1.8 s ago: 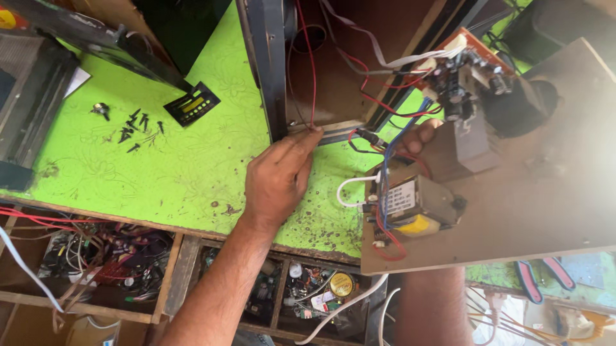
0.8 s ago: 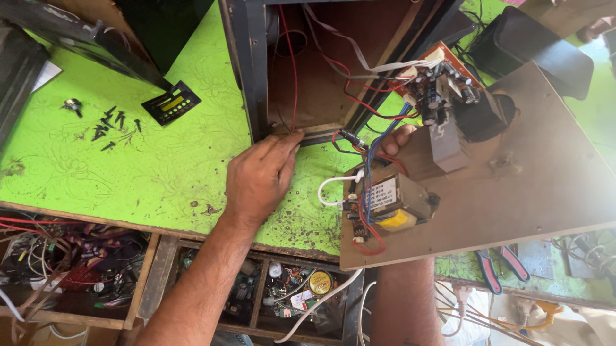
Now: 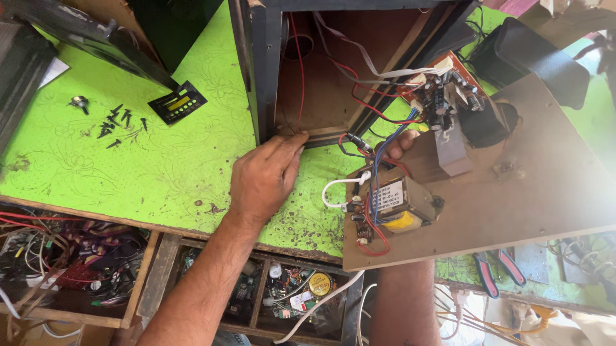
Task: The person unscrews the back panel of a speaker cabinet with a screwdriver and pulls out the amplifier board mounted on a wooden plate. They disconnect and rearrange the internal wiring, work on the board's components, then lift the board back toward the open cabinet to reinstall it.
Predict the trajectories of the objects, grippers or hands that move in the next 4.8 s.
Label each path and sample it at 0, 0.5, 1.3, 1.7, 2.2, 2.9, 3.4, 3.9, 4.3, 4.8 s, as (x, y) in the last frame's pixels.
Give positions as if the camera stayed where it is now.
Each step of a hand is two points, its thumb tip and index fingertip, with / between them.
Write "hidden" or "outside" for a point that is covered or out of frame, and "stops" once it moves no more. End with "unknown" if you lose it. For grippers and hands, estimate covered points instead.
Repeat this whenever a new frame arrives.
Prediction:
wooden panel with amplifier board: (470, 183) (475, 182) (481, 173) (487, 166) (522, 179) (511, 174) (520, 174) (513, 176) (544, 166) (509, 164)
thin red wire: (302, 77) (304, 76) (339, 99) (356, 114) (367, 121) (383, 131) (385, 129) (377, 134) (390, 117) hidden
left hand: (301, 150)/(303, 135) (294, 149)/(300, 131) (343, 150)/(346, 139) (366, 149)/(375, 144) (384, 152)/(396, 150) (386, 156)/(394, 152) (388, 152)/(398, 149) (379, 156)/(391, 152) (385, 146)/(402, 144) (359, 136)/(386, 118)
right hand: (428, 146)/(406, 152) (430, 147)/(411, 152) (465, 157)/(436, 149) (454, 148)/(440, 126) (479, 147)/(464, 121) (492, 138)/(476, 114) (499, 135)/(483, 110) (496, 138)/(479, 114) (517, 132)/(497, 107) (495, 131)/(477, 108)

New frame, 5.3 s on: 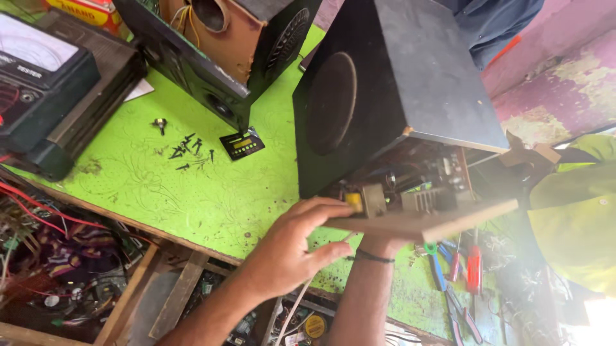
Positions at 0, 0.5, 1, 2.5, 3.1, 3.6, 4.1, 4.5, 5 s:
wooden panel with amplifier board: (424, 217) (428, 197) (396, 176) (282, 176) hidden hidden hidden hidden hidden
black speaker cabinet: (390, 101) (390, 101) (390, 101) (341, 130) (397, 221) (446, 201) (412, 155) (403, 137) (432, 150)
small LED display module: hidden hidden hidden hidden hidden hidden (453, 244) (409, 222) (437, 231)
left hand: (351, 249)/(351, 212) (363, 212)/(364, 196) (336, 189)/(334, 174) (326, 256)/(295, 196) (306, 293)/(237, 224) (267, 145)/(238, 121) (264, 57)/(268, 56) (272, 23)/(286, 40) (174, 186)/(185, 176)
right hand: (416, 198)/(412, 184) (436, 206)/(431, 191) (402, 193)/(396, 178) (421, 123)/(398, 110) (401, 230)/(397, 212) (329, 272)/(381, 256) (244, 263)/(314, 240) (212, 253)/(275, 220) outside

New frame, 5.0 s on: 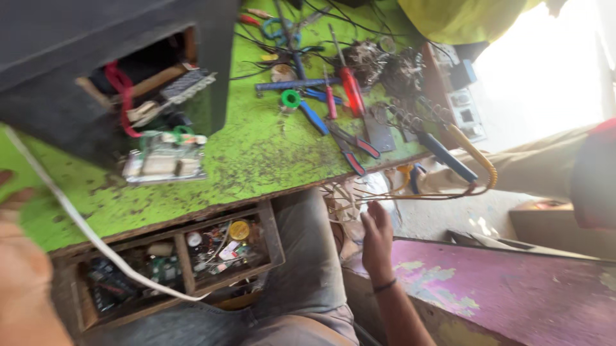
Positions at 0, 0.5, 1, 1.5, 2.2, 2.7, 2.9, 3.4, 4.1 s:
left hand: outside (68, 177)/(69, 168) (66, 159)/(63, 157) (38, 165)/(42, 165) (66, 159)/(64, 161) (70, 144)/(49, 135) (184, 127)/(159, 103) (197, 117)/(179, 100) (199, 121)/(186, 106)
right hand: (364, 213)/(370, 199) (364, 171)/(361, 170) (322, 197)/(325, 185) (277, 139)/(274, 135) (274, 139)/(271, 136) (280, 111)/(276, 111) (275, 70)/(265, 66) (249, 72)/(241, 63) (244, 76)/(240, 67)

